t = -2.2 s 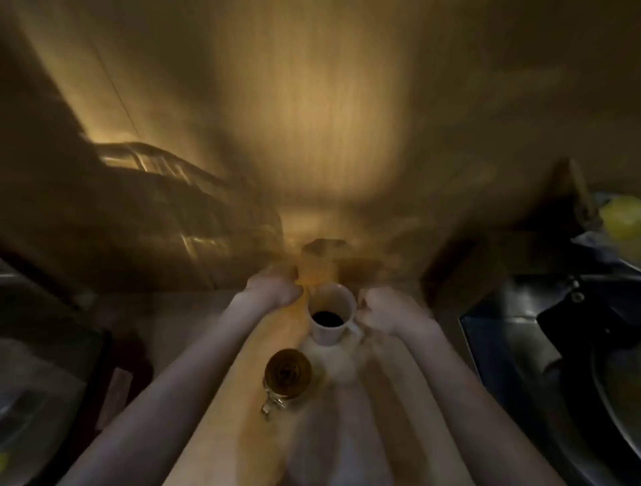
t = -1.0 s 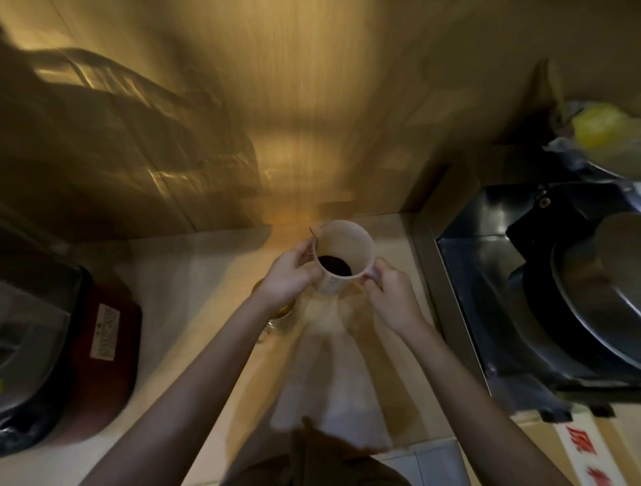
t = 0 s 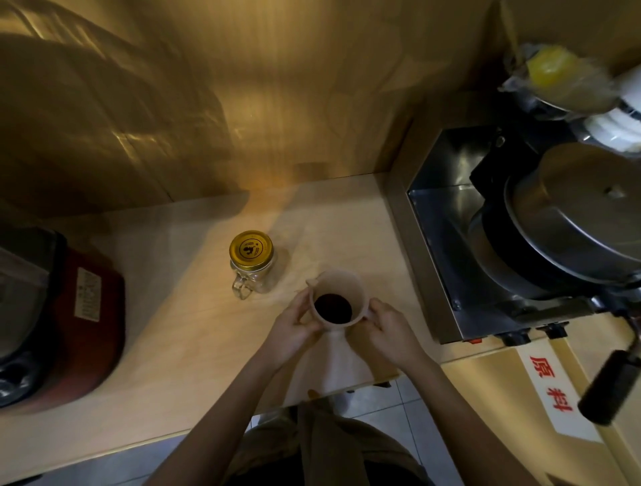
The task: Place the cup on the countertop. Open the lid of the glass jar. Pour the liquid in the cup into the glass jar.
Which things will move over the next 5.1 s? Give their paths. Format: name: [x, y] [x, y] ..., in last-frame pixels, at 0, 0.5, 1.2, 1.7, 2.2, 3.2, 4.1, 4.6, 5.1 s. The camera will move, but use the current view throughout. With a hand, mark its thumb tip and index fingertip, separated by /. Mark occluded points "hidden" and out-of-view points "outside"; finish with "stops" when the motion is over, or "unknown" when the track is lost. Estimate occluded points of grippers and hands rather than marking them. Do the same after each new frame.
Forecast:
translucent plastic measuring cup: [337, 300] [335, 302] [335, 302] [335, 302] [335, 302] [335, 302] [335, 302] [331, 296] [328, 256]
gold metal jar lid: [251, 250] [251, 250] [249, 249] [253, 227] [301, 247] [297, 251] stops
left hand: [333, 322]/[322, 284] [265, 280]/[268, 272] [270, 276]/[240, 248] [271, 275]/[239, 246] [272, 277]/[238, 248] [272, 274]/[237, 248] [240, 275]/[243, 279] [242, 277]/[251, 287] [232, 265]/[243, 278]
right hand: [364, 320]/[362, 320] [340, 261]/[332, 247] [235, 268]/[245, 220] [239, 239]/[244, 219] [293, 230]/[297, 245] [316, 226]/[312, 250] [358, 291]/[355, 297] [352, 293]/[361, 319] [358, 237]/[346, 263]

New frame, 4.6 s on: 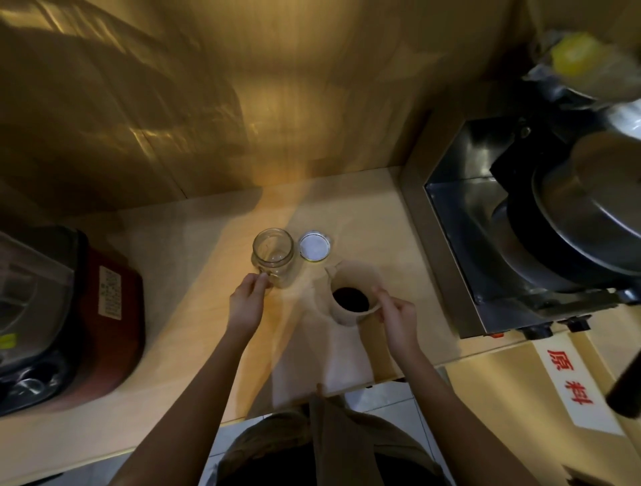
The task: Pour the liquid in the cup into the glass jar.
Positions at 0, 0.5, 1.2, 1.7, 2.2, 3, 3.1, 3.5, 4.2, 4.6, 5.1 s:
translucent plastic measuring cup: [354, 292] [351, 251] [331, 164] [305, 161] [300, 143] [298, 121] [299, 121] [297, 116] [302, 110] [300, 110] [299, 103]
glass jar with handle: [274, 257] [273, 254] [254, 232] [260, 239] [273, 223] [274, 207] [276, 208] [277, 204] stops
left hand: [263, 273]/[271, 283] [252, 262]/[264, 275] [218, 192]/[221, 234] [229, 192]/[227, 239] [235, 186]/[240, 229] [238, 171]/[238, 215] [240, 172]/[241, 216] [243, 170]/[245, 213] [247, 169]/[246, 210] stops
right hand: [374, 289]/[385, 314] [382, 231]/[369, 258] [338, 117]/[373, 159] [268, 120]/[333, 129] [267, 108]/[319, 117] [256, 93]/[313, 97] [254, 94]/[314, 98] [250, 86]/[314, 94] stops

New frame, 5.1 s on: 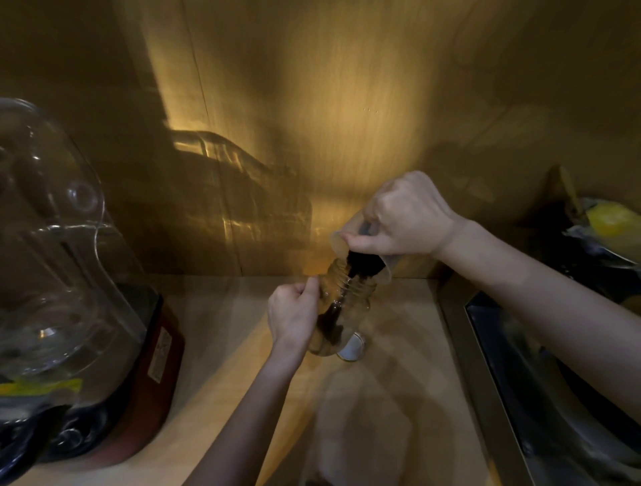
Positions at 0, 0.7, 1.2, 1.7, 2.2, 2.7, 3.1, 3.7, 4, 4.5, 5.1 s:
translucent plastic measuring cup: [373, 234] [367, 229] [366, 220] [369, 215] [365, 208] [364, 207] [366, 201] [368, 194] [368, 188] [368, 182] [368, 181]
glass jar with handle: [340, 309] [339, 307] [340, 304] [339, 302] [338, 299] [337, 298] [339, 295] [342, 291] [342, 289] stops
left hand: [316, 274]/[312, 307] [310, 272]/[316, 300] [311, 271]/[315, 299] [309, 271]/[316, 295] [307, 270]/[314, 292] [304, 269]/[313, 289] [305, 267]/[313, 288] [306, 264]/[310, 289] [304, 263]/[309, 288] [305, 260]/[309, 288] [304, 256]/[311, 279]
right hand: [339, 223]/[383, 230] [330, 221]/[376, 223] [327, 218]/[373, 218] [325, 221]/[376, 219] [321, 219]/[372, 218] [320, 217]/[372, 213] [322, 214]/[368, 209] [323, 210]/[375, 204] [321, 209]/[371, 202] [322, 205]/[374, 197] [323, 208]/[373, 194]

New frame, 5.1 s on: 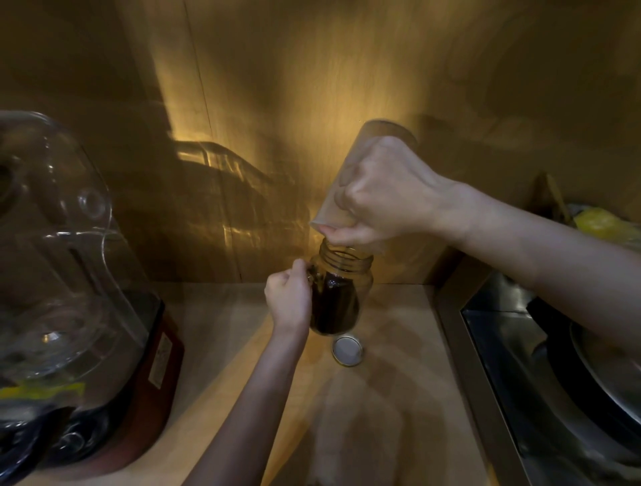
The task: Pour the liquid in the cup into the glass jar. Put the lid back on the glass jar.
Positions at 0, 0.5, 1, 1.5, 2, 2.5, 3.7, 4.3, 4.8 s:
translucent plastic measuring cup: [364, 187] [366, 184] [362, 233] [354, 285] [324, 285] stops
glass jar with handle: [340, 288] [341, 290] [332, 309] [316, 342] [291, 344] [297, 348] [308, 358] [301, 360] [303, 359]
gold metal jar lid: [348, 351] [348, 351] [348, 351] [348, 351] [348, 351] [346, 347] [332, 345] [311, 352] [309, 349]
left hand: [303, 260]/[310, 283] [305, 261]/[312, 287] [301, 278]/[315, 307] [285, 324]/[293, 352] [268, 328]/[270, 347] [271, 335]/[272, 349] [315, 381]/[302, 334] stops
right hand: [322, 213]/[369, 200] [325, 218]/[370, 204] [336, 225]/[382, 227] [361, 250]/[379, 276] [347, 276]/[348, 293] [335, 348]/[351, 331] [328, 369]/[316, 322] [309, 377]/[297, 330] [289, 363]/[317, 327]

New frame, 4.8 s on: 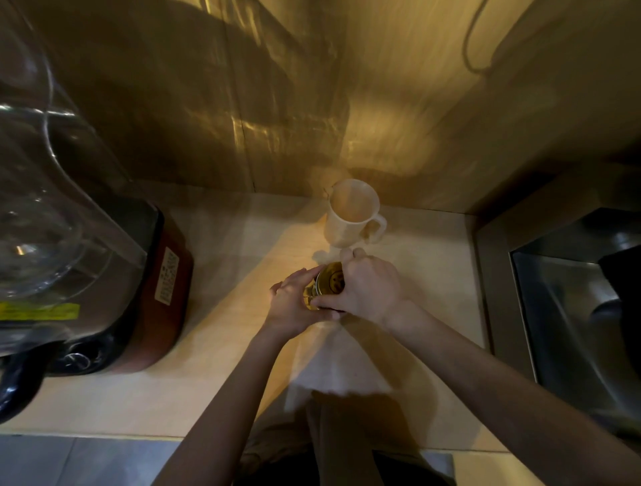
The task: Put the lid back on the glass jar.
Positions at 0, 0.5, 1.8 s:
right hand: [311, 297]/[345, 259] [345, 316]/[333, 257] [332, 311]/[332, 249]

